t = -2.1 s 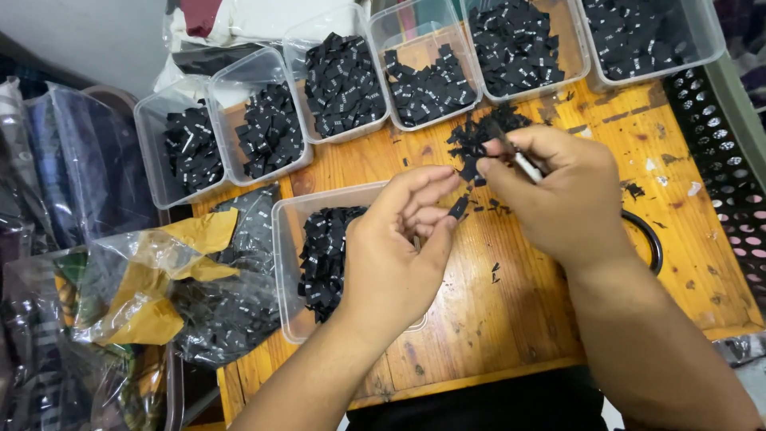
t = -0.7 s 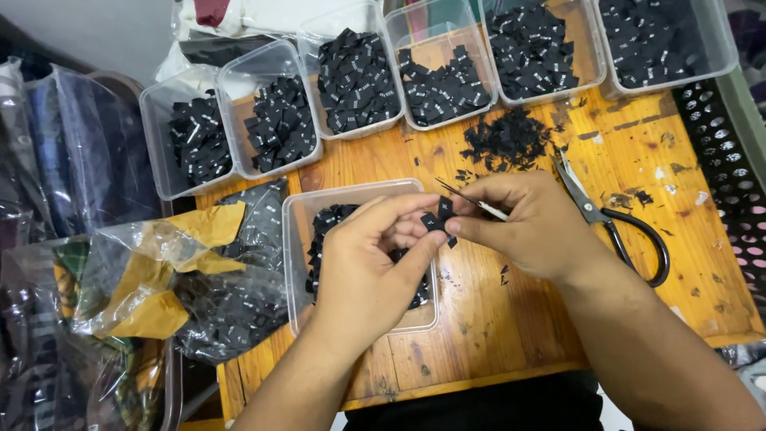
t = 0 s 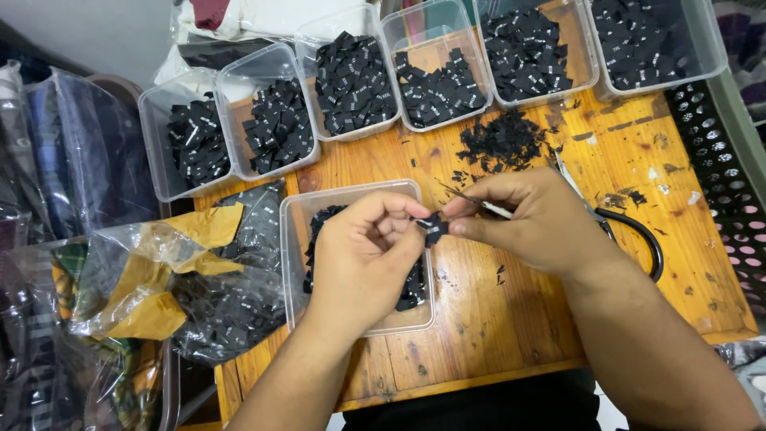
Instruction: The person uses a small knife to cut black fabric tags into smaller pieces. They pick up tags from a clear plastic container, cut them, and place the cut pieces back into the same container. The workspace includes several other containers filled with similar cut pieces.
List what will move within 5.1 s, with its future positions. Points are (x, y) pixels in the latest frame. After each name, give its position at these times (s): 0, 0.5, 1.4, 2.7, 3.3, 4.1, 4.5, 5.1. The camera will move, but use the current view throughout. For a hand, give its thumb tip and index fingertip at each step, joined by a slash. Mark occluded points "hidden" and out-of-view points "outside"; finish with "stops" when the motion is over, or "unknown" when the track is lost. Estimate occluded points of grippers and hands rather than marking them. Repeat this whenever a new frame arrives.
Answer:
small black thread snips with white label: (481, 204) (487, 202) (512, 182) (506, 191) (505, 194) (531, 185) (524, 185) (524, 180)
shallow square clear container of black tags: (357, 260) (357, 260) (354, 259) (365, 263) (356, 261) (341, 255) stops
left hand: (418, 225)/(428, 219) (409, 225)/(421, 210) (368, 271)/(395, 274) (383, 266)/(398, 277) (389, 255)/(386, 265) (441, 220)/(438, 197) (440, 213)/(439, 171) (419, 211)/(444, 167)
right hand: (452, 233)/(447, 211) (459, 214)/(447, 192) (471, 182)/(474, 186) (472, 196)/(475, 197) (468, 198)/(471, 197) (483, 195)/(489, 200) (480, 196)/(480, 192) (480, 190)/(483, 194)

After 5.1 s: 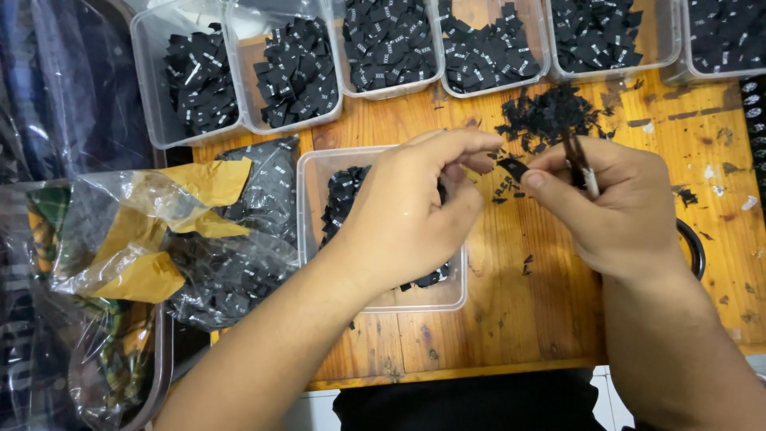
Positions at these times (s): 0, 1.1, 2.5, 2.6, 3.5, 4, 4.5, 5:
small black thread snips with white label: (582, 165) (534, 196) (531, 193) (530, 192) (506, 211) (494, 209) (583, 139) (607, 153)
left hand: (467, 189)/(501, 141) (404, 234)/(421, 237) (421, 227)/(430, 236) (421, 226)/(423, 242) (434, 215)/(438, 209) (431, 205)/(432, 195) (523, 211)/(510, 226) (361, 251)/(397, 240)
right hand: (527, 171)/(529, 176) (498, 200)/(488, 185) (490, 200)/(483, 184) (489, 198)/(483, 184) (466, 234)/(455, 184) (461, 225)/(466, 228) (537, 138)/(549, 86) (560, 152)/(576, 89)

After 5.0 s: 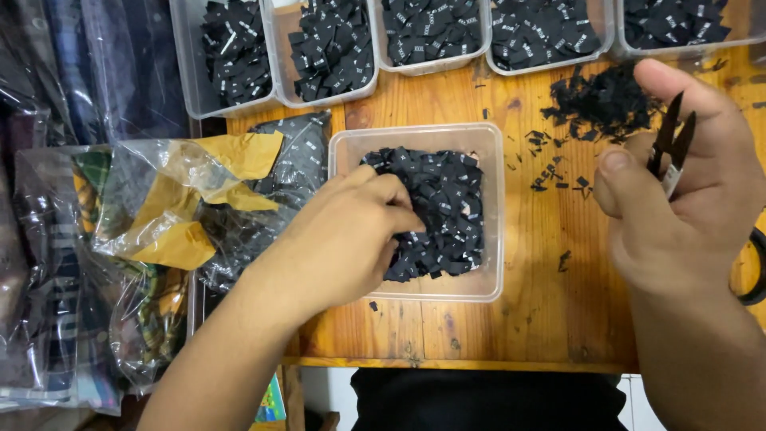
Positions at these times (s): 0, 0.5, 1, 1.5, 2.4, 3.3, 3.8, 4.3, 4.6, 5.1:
small black thread snips with white label: (670, 150) (650, 155) (654, 159) (629, 167) (631, 175) (617, 188) (595, 214) (481, 246) (488, 238) (535, 207)
shallow square clear container of black tags: (416, 213) (426, 224) (426, 221) (423, 228) (425, 230) (418, 232) (414, 230) (407, 230) stops
black fabric tag: hidden hidden hidden hidden hidden hidden hidden (437, 238) (443, 238) (478, 213)
left hand: (385, 238)/(422, 230) (408, 232)/(431, 244) (395, 227)/(416, 230) (389, 229)/(404, 238) (381, 251)/(377, 269) (423, 240)/(423, 262) (447, 248)/(432, 247) (445, 246)/(435, 239) (447, 254)/(446, 239) (448, 239)/(444, 235)
right hand: (613, 145)/(641, 74) (598, 149)/(605, 98) (598, 150)/(604, 110) (577, 159)/(585, 120) (578, 169)/(582, 137) (561, 173)/(569, 143) (530, 200)/(534, 153) (457, 265)/(453, 234) (467, 248)/(462, 234) (485, 228)/(494, 226)

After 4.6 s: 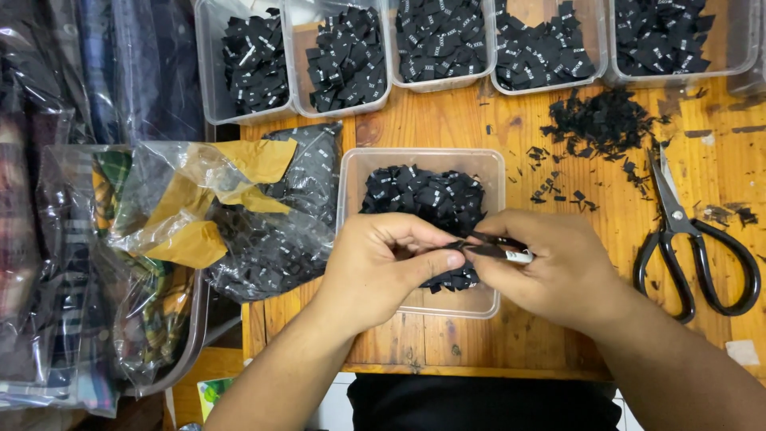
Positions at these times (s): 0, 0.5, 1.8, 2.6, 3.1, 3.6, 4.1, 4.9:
small black thread snips with white label: (498, 248) (543, 218) (583, 210) (557, 249) (550, 248) (548, 251) (547, 252) (572, 250)
black fabric tag: (456, 245) (489, 223) (521, 212) (507, 245) (507, 241) (507, 246) (507, 246) (524, 263)
left hand: (462, 260)/(460, 246) (463, 245)/(460, 241) (496, 242)/(500, 193) (503, 252)/(509, 236) (498, 243)/(506, 236) (505, 252)/(508, 245) (509, 252)/(509, 248) (527, 273)/(521, 231)
right hand: (477, 256)/(473, 243) (496, 238)/(504, 236) (524, 231)/(537, 238) (554, 270)/(528, 240) (543, 269)/(518, 222) (537, 265)/(513, 226) (536, 268)/(511, 230) (528, 276)/(529, 244)

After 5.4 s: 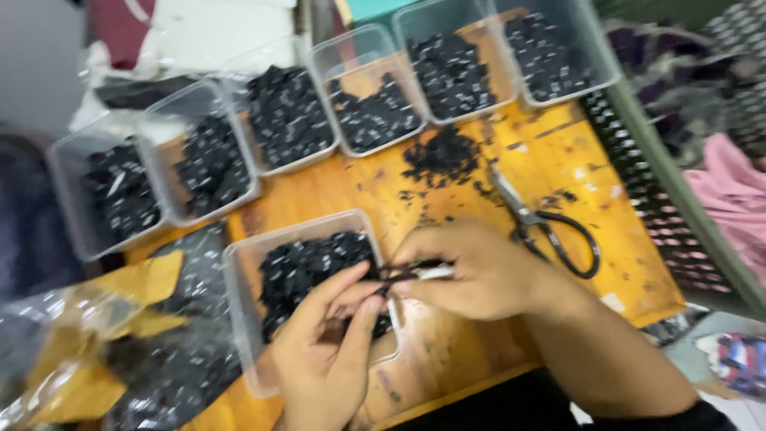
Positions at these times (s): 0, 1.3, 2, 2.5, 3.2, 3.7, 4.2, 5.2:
small black thread snips with white label: (416, 272) (417, 273) (427, 260) (432, 223) (434, 187) (422, 225) (421, 228) (378, 249)
shallow square clear container of black tags: (314, 300) (314, 300) (314, 300) (314, 300) (314, 300) (318, 317) (321, 324) (321, 324)
black fabric tag: (382, 290) hidden (390, 297) (396, 253) hidden hidden hidden hidden
left hand: (375, 299)/(362, 265) (390, 314)/(382, 318) (374, 317)/(386, 313) (345, 316)/(355, 304) (180, 310)/(173, 288) (227, 298)/(228, 268) (230, 301)/(236, 274) (305, 316)/(320, 325)
right hand: (397, 288)/(396, 277) (387, 298)/(387, 292) (398, 275)/(403, 279) (402, 234)/(405, 244) (409, 192)/(395, 187) (388, 236)/(378, 216) (390, 242)/(378, 209) (355, 271)/(335, 248)

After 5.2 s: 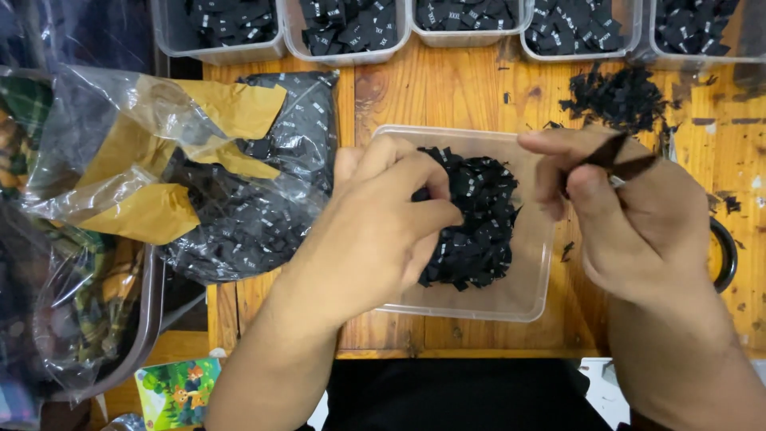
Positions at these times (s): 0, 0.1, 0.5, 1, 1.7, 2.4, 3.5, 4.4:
small black thread snips with white label: (616, 162) (588, 204) (594, 207) (593, 223) (533, 238) (523, 243) (551, 220) outside
black fabric tag: hidden hidden hidden (470, 216) (489, 228) (484, 235) (505, 224) hidden
left hand: (443, 212)/(453, 227) (415, 222)/(417, 240) (447, 227)/(428, 241) (466, 229)/(468, 204) (475, 236)/(482, 223) (478, 247)/(485, 235) (472, 251)/(495, 193) (444, 195)/(451, 190)
right hand: (575, 178)/(527, 144) (539, 187)/(518, 169) (549, 189)/(525, 174) (607, 237)/(551, 174) (524, 257)/(514, 214) (514, 264)/(506, 225) (515, 226)/(520, 237) (721, 50)/(713, 35)

